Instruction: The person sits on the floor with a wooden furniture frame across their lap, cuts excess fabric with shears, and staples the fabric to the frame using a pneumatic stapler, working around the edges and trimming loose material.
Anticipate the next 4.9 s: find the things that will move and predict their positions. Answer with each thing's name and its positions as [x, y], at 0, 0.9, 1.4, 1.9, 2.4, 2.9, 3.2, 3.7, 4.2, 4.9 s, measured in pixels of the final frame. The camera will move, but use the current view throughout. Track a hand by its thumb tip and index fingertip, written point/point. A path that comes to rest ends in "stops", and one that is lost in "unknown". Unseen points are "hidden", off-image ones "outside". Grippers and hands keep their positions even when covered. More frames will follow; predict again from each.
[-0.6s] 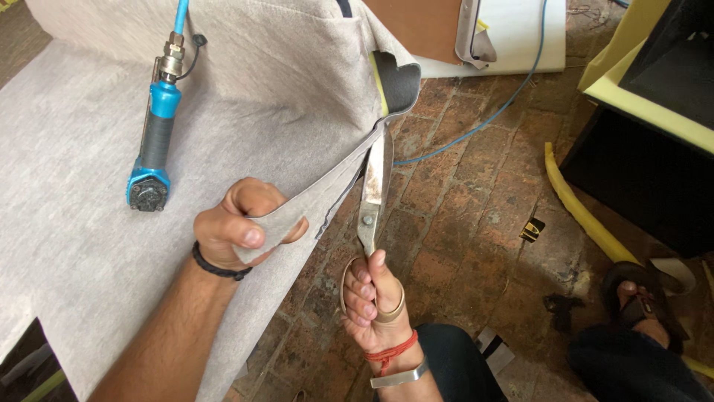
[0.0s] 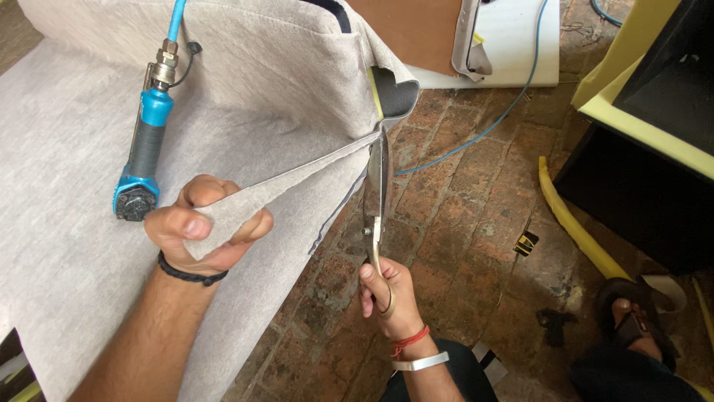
large brass-handled shears: [375, 227] [434, 210] [330, 213] [259, 231] [203, 233] [187, 246] [164, 234] stops
narrow grey fabric strip: [262, 195] [310, 281] [353, 352] hidden hidden hidden hidden hidden hidden hidden
large grey upholstery fabric: [184, 156] [199, 181] [199, 181] [199, 181] [199, 181] [199, 181] [199, 181] [136, 193] [125, 205] [128, 197]
left hand: [200, 228]/[186, 226] [307, 307]/[280, 299] [380, 345]/[370, 322] [387, 340]/[387, 311] [395, 338]/[385, 319] [405, 317]/[394, 310] [351, 217]/[360, 209] [297, 181]/[301, 174] [282, 179]/[286, 172] [362, 70]/[339, 109]
right hand: [365, 266]/[369, 286] [419, 255]/[425, 279] [387, 232]/[396, 222] [310, 226]/[313, 206] [263, 245]/[255, 216] [244, 212]/[213, 206] [394, 80]/[398, 46] [363, 65]/[378, 51] [334, 86]/[351, 90] [364, 119]/[354, 102]

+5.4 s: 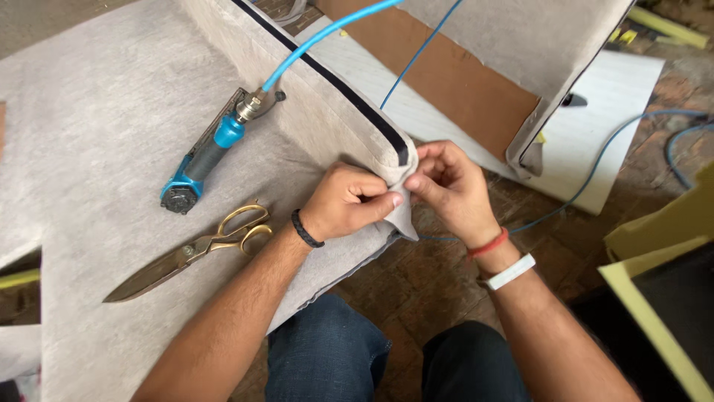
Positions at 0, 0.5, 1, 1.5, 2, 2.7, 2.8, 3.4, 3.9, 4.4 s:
blue pneumatic stapler: [205, 156] [202, 145] [207, 157] [521, 234] [487, 230] [500, 275] [486, 277] [459, 295] [461, 234] [427, 227]
large grey upholstery fabric: [184, 173] [193, 159] [185, 153] [197, 154] [201, 164] [196, 168] [193, 168] [194, 158] [192, 169] [182, 158]
left hand: [399, 199]/[373, 212] [414, 193]/[399, 188] [413, 215]/[412, 188] [408, 202]/[386, 219] [397, 206]/[378, 223] [429, 247]/[394, 246] [435, 244]/[392, 249] [389, 234]/[371, 245] [399, 237]/[424, 214] [398, 234]/[392, 231]
right hand: [407, 174]/[415, 149] [224, 180]/[191, 157] [245, 173]/[216, 148] [511, 234]/[507, 206] [480, 229]/[486, 209] [490, 277]/[496, 251] [481, 283]/[487, 258] [460, 302]/[461, 272] [435, 243]/[444, 236] [393, 234]/[399, 229]

